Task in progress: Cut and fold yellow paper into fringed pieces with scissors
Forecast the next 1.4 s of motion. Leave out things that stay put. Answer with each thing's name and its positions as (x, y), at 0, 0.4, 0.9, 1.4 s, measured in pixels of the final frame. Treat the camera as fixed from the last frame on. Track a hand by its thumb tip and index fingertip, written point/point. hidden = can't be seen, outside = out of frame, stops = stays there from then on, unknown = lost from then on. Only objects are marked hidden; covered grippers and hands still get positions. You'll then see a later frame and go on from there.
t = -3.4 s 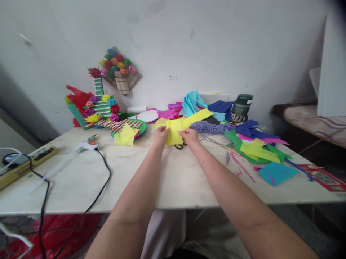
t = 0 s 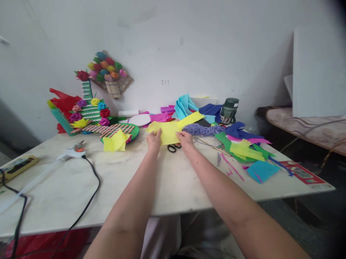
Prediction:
yellow crepe paper piece: (168, 133) (167, 132) (162, 128) (163, 128)
left hand: (161, 130)/(160, 134) (156, 129)/(157, 135) (154, 127)/(155, 130) (155, 127)/(156, 130)
right hand: (176, 132)/(176, 135) (179, 130)/(178, 131) (191, 132)/(189, 128) (190, 124)/(194, 125)

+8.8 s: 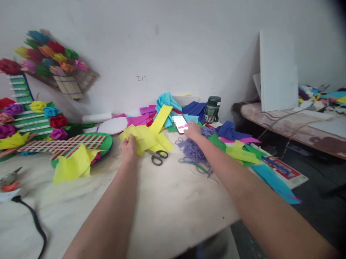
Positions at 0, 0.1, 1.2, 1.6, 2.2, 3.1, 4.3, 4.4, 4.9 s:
black-handled scissors: (157, 155) (157, 155) (157, 155) (157, 155) (157, 155) (157, 155) (159, 145) (163, 142) (174, 145)
yellow crepe paper piece: hidden (142, 138) (148, 137) (148, 137) (149, 136) (136, 129) (135, 129) (137, 130) (136, 135)
right hand: (185, 130)/(185, 126) (181, 130)/(182, 127) (159, 127)/(160, 134) (157, 131)/(160, 137) (159, 130)/(160, 134) (155, 147)/(156, 144) (163, 148)/(157, 144) (166, 145)/(162, 142) (174, 144)/(173, 138)

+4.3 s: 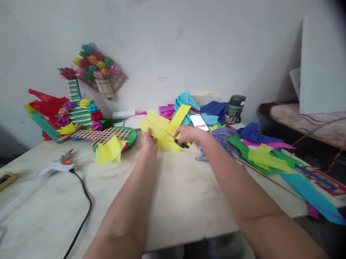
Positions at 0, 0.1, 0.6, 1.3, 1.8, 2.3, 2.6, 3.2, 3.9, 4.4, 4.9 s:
black-handled scissors: (178, 140) (182, 138) (191, 142) (198, 144) (198, 144) (198, 144) (198, 144) (198, 144) (198, 144) (198, 144) hidden
yellow crepe paper piece: (156, 125) (157, 126) (157, 130) (156, 130) (156, 133) (155, 139) (159, 140) (163, 139) (156, 132) (161, 139) (160, 144)
yellow crepe paper piece: (169, 145) (169, 145) (169, 145) (176, 141) (177, 142) (179, 139) (179, 138) (174, 139) (169, 149) (171, 146) (179, 142)
left hand: (149, 128)/(150, 129) (151, 129)/(151, 129) (153, 128)/(153, 128) (151, 131)/(151, 131) (149, 133)/(150, 133) (148, 138)/(149, 136) (155, 138)/(156, 137) (154, 138)/(156, 133) (146, 135)/(147, 131) (150, 140)/(152, 136) (151, 141)/(150, 138)
right hand: (181, 144)/(175, 140) (184, 141)/(180, 138) (191, 142)/(190, 136) (168, 152)/(166, 152) (181, 136)/(179, 138) (185, 133)/(182, 134) (188, 131)/(186, 131) (182, 132)/(179, 131) (175, 136)/(171, 133) (176, 147)/(179, 144) (190, 138)/(189, 137)

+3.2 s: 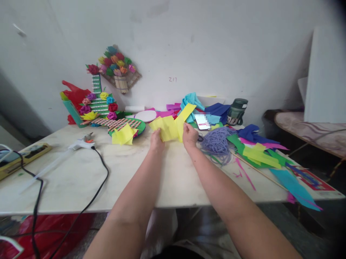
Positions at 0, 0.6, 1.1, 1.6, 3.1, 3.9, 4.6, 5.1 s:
yellow crepe paper piece: (168, 130) (163, 124) (166, 131) (166, 135) (170, 136) (170, 132) (169, 135) (171, 136)
yellow crepe paper piece: (178, 130) (173, 140) (175, 139) (182, 135) (181, 136) hidden hidden hidden
left hand: (161, 128)/(162, 125) (154, 125)/(156, 122) (157, 131)/(159, 128) (158, 131)/(157, 129) (160, 130)/(160, 130) (156, 124)/(161, 127) (158, 139)/(154, 138) unknown
right hand: (185, 125)/(183, 125) (179, 129)/(176, 127) (179, 139)/(182, 137) (192, 132)/(191, 132) (189, 128)/(188, 125) (177, 132)/(177, 132) (181, 132)/(181, 133) (183, 132)/(183, 133)

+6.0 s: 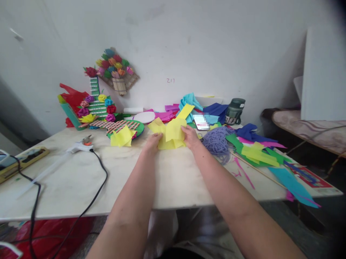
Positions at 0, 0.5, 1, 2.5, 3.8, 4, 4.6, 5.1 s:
yellow crepe paper piece: (173, 132) (169, 136) (170, 138) (169, 138) (168, 139) (168, 139) (162, 144) (161, 144)
right hand: (181, 127)/(180, 124) (174, 133)/(174, 132) (175, 135)/(175, 135) (175, 137)/(176, 133) (179, 136)/(179, 132) (181, 135)/(179, 132) (161, 146)/(162, 137) (159, 146)/(162, 137)

